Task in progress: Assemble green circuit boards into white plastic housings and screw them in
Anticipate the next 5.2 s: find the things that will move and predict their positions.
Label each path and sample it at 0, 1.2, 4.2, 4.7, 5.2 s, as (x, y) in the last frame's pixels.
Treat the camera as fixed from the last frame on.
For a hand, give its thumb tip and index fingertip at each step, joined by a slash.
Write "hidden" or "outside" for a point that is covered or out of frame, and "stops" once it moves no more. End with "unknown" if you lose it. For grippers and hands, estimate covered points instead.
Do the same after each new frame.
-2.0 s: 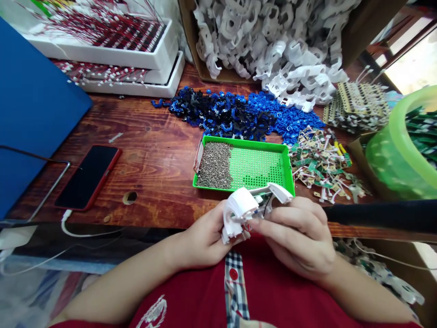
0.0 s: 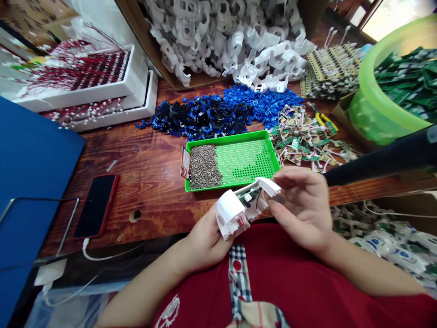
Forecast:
white plastic housing with fitted circuit boards: (244, 205) (303, 201) hidden hidden hidden
left hand: (240, 229)/(248, 213) (282, 217)/(298, 198) unknown
right hand: (273, 209)/(282, 184) (320, 218)/(327, 181) unknown

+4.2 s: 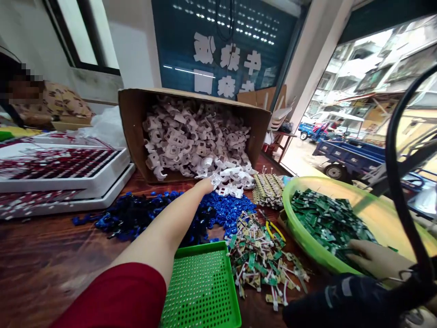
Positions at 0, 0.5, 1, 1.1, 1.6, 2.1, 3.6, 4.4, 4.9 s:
white plastic housing: hidden hidden (208, 164) (208, 168) (216, 190) hidden outside outside outside
green circuit board: hidden (398, 263) outside outside outside outside (181, 296) outside outside

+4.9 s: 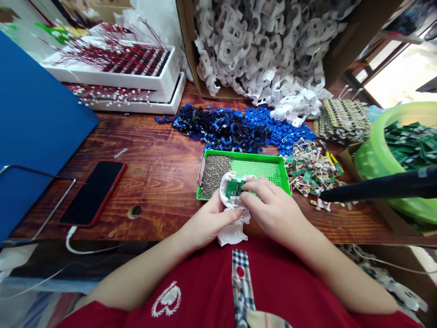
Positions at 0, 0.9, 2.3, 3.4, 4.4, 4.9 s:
white plastic housing: (233, 210) (236, 210) (214, 196) (225, 201) (224, 198) (228, 198)
green circuit board: (235, 188) (236, 194) (219, 179) (225, 181) stops
left hand: (245, 211)/(242, 187) (239, 201)/(234, 186) (219, 208)/(221, 179) (224, 231)/(227, 180) (233, 220)/(229, 181) (238, 211)/(233, 183)
right hand: (245, 203)/(243, 200) (243, 199)/(245, 198) (264, 147)/(269, 144) (230, 217)/(229, 201) (234, 214)/(232, 206) (246, 221)/(233, 209)

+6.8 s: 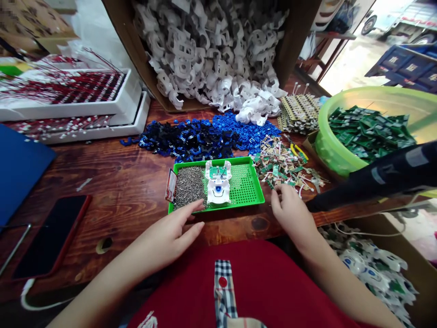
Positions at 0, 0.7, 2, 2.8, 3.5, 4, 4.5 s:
small green circuit board with wire: (277, 187) (259, 185) (230, 211) (227, 216) (228, 204) (240, 195) (237, 198)
left hand: (203, 225)/(205, 201) (255, 196)/(258, 191) (216, 221)/(222, 205) (213, 220)/(222, 213) (211, 205)/(217, 195) (176, 169)/(184, 162) (164, 164)/(168, 157)
right hand: (273, 192)/(272, 193) (261, 192)/(261, 191) (242, 219)/(236, 210) (238, 221)/(232, 218) (243, 215)/(232, 208) (248, 209)/(246, 198) (244, 210)/(244, 200)

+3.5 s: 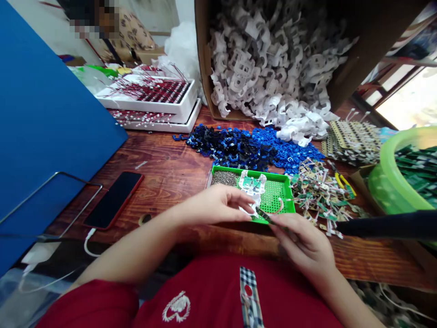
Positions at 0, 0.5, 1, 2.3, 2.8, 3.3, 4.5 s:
small green circuit board with wire: (265, 215) (276, 210) (274, 212) (259, 214) (255, 216) (251, 210) (255, 182)
small black plastic bracket: hidden hidden (205, 157) (253, 223) (253, 224) (250, 216) (252, 186)
left hand: (249, 211)/(254, 203) (214, 168)/(221, 163) (206, 161)/(210, 155) (254, 226)/(263, 215) (254, 222)/(262, 214) (252, 215)/(259, 207) (256, 216)/(242, 199)
right hand: (278, 232)/(270, 221) (282, 227)/(283, 215) (280, 227)/(281, 216) (267, 224)/(265, 213) (266, 227)/(262, 217) (264, 227)/(257, 211) (257, 190)/(257, 184)

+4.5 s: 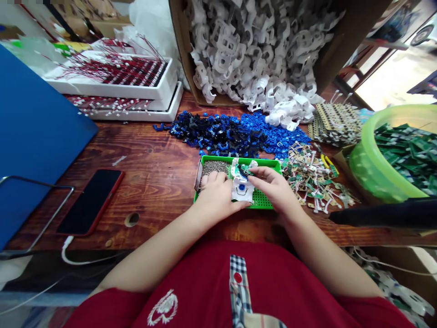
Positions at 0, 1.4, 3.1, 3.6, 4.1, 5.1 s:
white plastic housing: (242, 180) (238, 194) (226, 195) stops
green circuit board: (242, 169) (237, 177) (226, 179) stops
small green circuit board with wire: (246, 170) (235, 204) (228, 204) stops
small black plastic bracket: (243, 174) (234, 208) (228, 207) (230, 206) stops
black electric screwdriver: (391, 214) (391, 214) (381, 188) (323, 179) (310, 175) (255, 192)
left hand: (250, 204)/(233, 188) (245, 210)/(242, 181) (239, 207)/(238, 198) (244, 208)/(243, 197) stops
right hand: (249, 178)/(249, 172) (252, 221)/(243, 203) (364, 181)/(386, 162) (300, 187)/(297, 173) (286, 182)/(287, 173) (307, 175)/(296, 170)

